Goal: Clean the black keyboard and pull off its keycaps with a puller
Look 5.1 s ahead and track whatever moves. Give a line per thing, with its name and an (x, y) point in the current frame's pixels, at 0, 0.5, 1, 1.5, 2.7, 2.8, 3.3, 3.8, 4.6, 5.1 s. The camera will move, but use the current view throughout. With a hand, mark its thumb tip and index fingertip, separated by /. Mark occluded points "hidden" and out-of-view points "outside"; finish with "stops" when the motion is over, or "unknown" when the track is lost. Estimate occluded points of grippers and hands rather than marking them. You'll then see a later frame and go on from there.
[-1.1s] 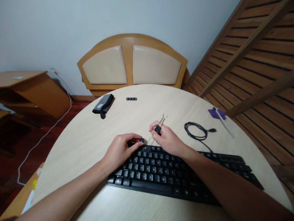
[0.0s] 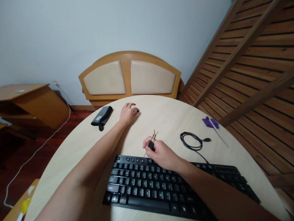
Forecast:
left hand: (138, 112)/(138, 111) (137, 110)/(137, 109) (136, 110)/(136, 109) (136, 110)/(136, 107) (149, 163)/(148, 159) (149, 163)/(148, 160) (148, 162)/(147, 159) (148, 162)/(144, 159) (149, 163)/(148, 161) (150, 163)/(152, 160)
right hand: (146, 148)/(143, 149) (145, 149)/(143, 150) (145, 150)/(143, 150) (145, 148)/(143, 149) (147, 143)/(149, 150) (147, 144)/(149, 151) (146, 145)/(151, 154) (146, 148)/(148, 156) (146, 146)/(150, 155) (147, 143)/(149, 154)

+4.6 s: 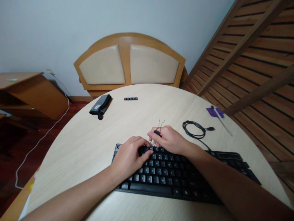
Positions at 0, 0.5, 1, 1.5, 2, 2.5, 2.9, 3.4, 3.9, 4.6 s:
wire keycap puller with black handle: (157, 133) (158, 133) (162, 129) (162, 128) (160, 132) stops
black keycap: hidden (151, 148) (151, 147) (147, 142) (141, 110) (143, 99) (140, 98) (139, 98) (139, 98) hidden
left hand: (150, 151)/(149, 149) (151, 151)/(154, 148) (151, 149)/(153, 148) (147, 143)/(148, 141) (140, 112)/(141, 111) (143, 101)/(143, 100) (140, 99)/(141, 98) (139, 99)/(140, 98) (138, 99)/(139, 98) (140, 106)/(142, 102)
right hand: (147, 134)/(152, 143) (149, 132)/(151, 142) (152, 127)/(154, 138) (153, 125)/(154, 136) (151, 129)/(152, 140) stops

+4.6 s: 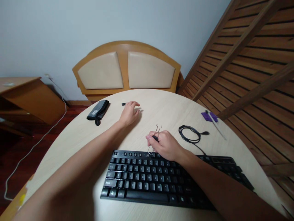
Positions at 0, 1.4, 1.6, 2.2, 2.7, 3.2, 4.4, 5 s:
left hand: (138, 111)/(139, 107) (152, 157)/(149, 153) (152, 157)/(149, 152) (152, 156)/(148, 152) (153, 157)/(151, 154) (153, 157)/(152, 155) (153, 157)/(151, 155) (152, 157)/(153, 156)
right hand: (146, 136)/(148, 147) (147, 138)/(150, 146) (147, 139)/(151, 147) (146, 143)/(149, 151) (146, 143)/(151, 151) (147, 142)/(150, 152) (149, 140)/(155, 150) (149, 139)/(157, 148)

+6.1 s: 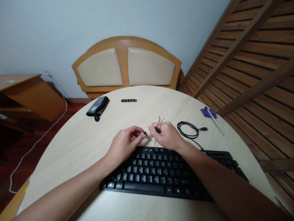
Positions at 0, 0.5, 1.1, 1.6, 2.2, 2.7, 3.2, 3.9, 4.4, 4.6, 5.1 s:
black keyboard: (171, 173) (171, 173) (171, 173) (171, 173) (171, 173) (171, 173) (170, 176) (164, 163) stops
black keycap: (144, 133) (140, 106) (139, 100) stops
left hand: (144, 135)/(144, 134) (140, 107)/(141, 106) (139, 101)/(139, 100) (138, 101)/(139, 99) (138, 101)/(139, 99) (139, 104)/(141, 99) unknown
right hand: (149, 127)/(151, 137) (147, 131)/(152, 140) (146, 132)/(152, 141) (146, 132)/(152, 142) (146, 132)/(152, 141) (146, 132)/(151, 141) (148, 129)/(154, 139) (154, 131)/(155, 137) (148, 130)/(150, 137) (148, 132)/(148, 139) (148, 133)/(148, 138)

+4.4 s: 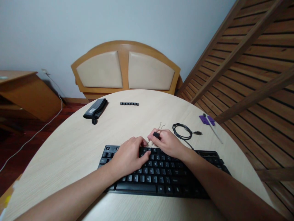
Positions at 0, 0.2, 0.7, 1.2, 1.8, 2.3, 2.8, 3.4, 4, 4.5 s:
right hand: (148, 136)/(149, 144) (147, 138)/(147, 145) (148, 139)/(147, 145) (149, 137)/(149, 144) (151, 134)/(151, 139) (150, 138)/(151, 146) (151, 137)/(156, 149) (153, 137)/(153, 147) stops

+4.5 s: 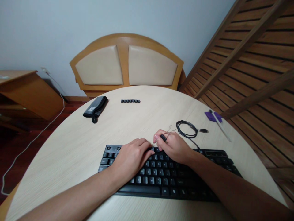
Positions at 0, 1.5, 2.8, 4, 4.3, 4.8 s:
wire keycap puller with black handle: (163, 138) (163, 139) (168, 130) stops
black keycap: (153, 149) (153, 149) (145, 125) (142, 101) stops
left hand: (153, 152)/(151, 150) (152, 152)/(152, 150) (146, 128)/(145, 126) (142, 102)/(142, 101) stops
right hand: (156, 136)/(156, 146) (155, 136)/(155, 147) (161, 127)/(160, 134) (160, 129)/(159, 138) stops

